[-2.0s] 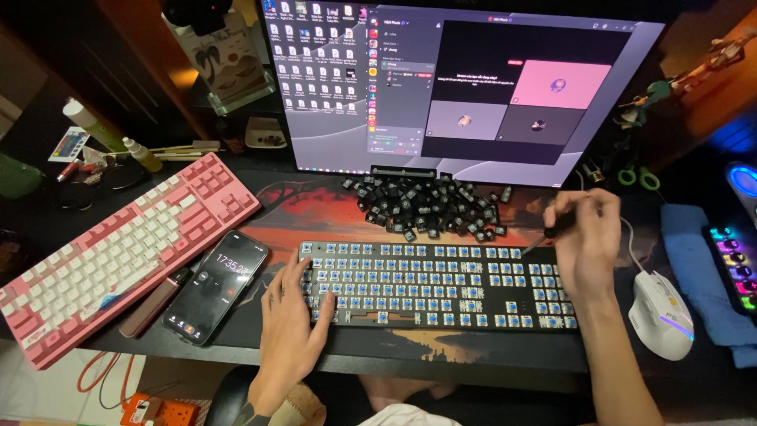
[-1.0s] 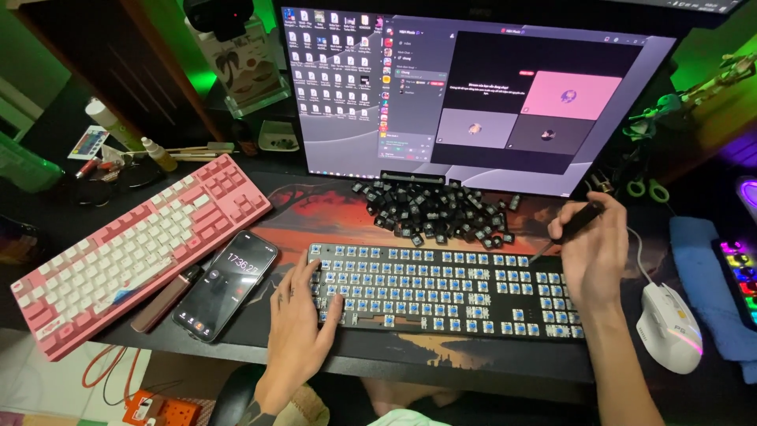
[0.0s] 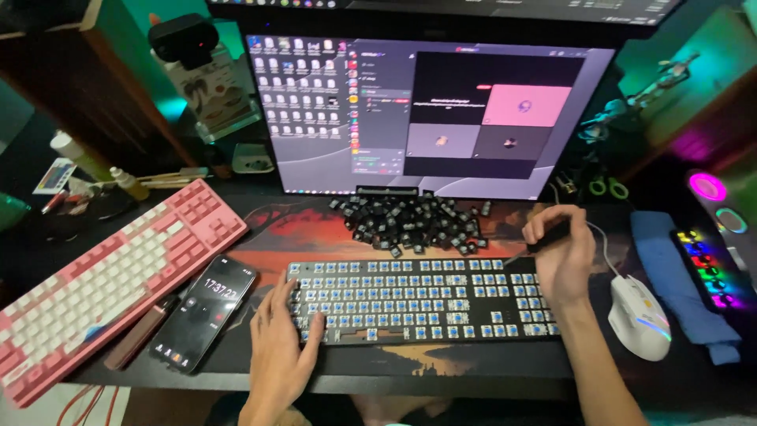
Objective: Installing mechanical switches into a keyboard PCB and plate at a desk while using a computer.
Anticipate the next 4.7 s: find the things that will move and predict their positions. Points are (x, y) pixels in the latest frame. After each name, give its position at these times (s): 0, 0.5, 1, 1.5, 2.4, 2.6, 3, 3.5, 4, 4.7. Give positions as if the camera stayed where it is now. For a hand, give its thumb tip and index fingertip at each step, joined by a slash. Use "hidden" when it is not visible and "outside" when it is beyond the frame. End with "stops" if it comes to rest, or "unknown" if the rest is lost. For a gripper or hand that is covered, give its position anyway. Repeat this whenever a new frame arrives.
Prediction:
black-handled screwdriver: (544, 240) (538, 241) (536, 238) (543, 262) (521, 261) (538, 255) (535, 263) stops
left hand: (318, 313)/(295, 282) (318, 315)/(295, 282) (322, 312)/(294, 282) (322, 314)/(296, 282) (512, 280)/(518, 236) (550, 262)/(559, 245) (558, 270)/(541, 259) (555, 268)/(568, 265) (550, 261)/(557, 257) (554, 270)/(568, 262)
right hand: (579, 210)/(547, 221) (568, 211)/(556, 201) (559, 215)/(546, 216) (561, 252)/(538, 255) (518, 267)/(518, 257) (518, 270)/(519, 255) (520, 282)/(515, 271) (525, 282)/(521, 267) (522, 287)/(523, 257) (523, 289)/(518, 269)

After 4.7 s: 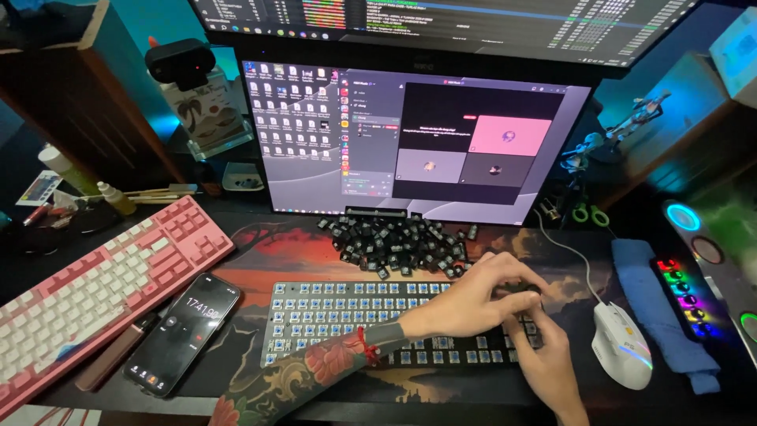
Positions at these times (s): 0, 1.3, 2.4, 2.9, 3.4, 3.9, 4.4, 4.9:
black-handled screwdriver: (524, 292) (522, 293) (521, 291) (523, 290) (528, 290) (514, 274) stops
left hand: (536, 299)/(550, 291) (536, 290)/(543, 283) (542, 297)/(538, 275) (539, 295)/(536, 275) (540, 295)/(537, 275) (529, 276)/(538, 278) (529, 278)/(527, 273) (532, 279)/(531, 274)
right hand: (508, 316)/(503, 295) (503, 314)/(503, 295) (500, 313)/(501, 298) (502, 312)/(501, 300) (502, 312)/(501, 295) (601, 328)/(625, 314) (609, 339)/(615, 311) (607, 335)/(612, 310)

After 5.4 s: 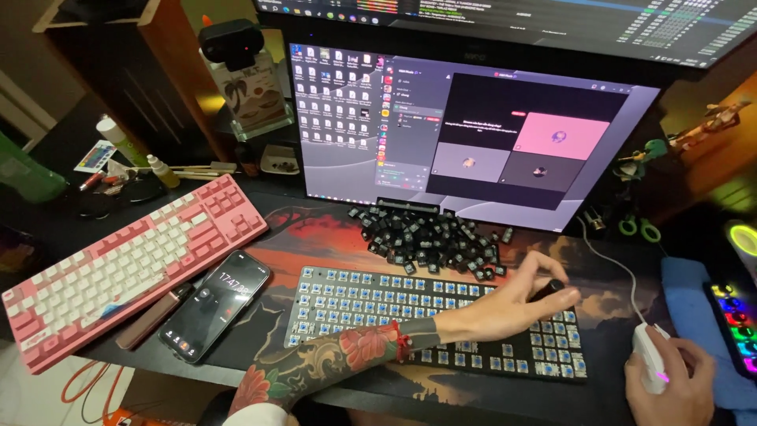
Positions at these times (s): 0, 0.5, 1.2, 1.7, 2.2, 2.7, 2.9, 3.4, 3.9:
white wired mouse: (653, 357) (650, 360) (650, 357) (662, 349) (666, 344) (657, 352) (656, 356) (649, 356) (647, 358)
left hand: (566, 294)/(564, 285) (563, 279)/(582, 296) (566, 288)/(559, 285) (565, 297)/(565, 310) (576, 311)/(568, 332) (567, 308)/(564, 329) (571, 319)/(572, 343) (577, 325)/(560, 347) (585, 336)/(599, 366)

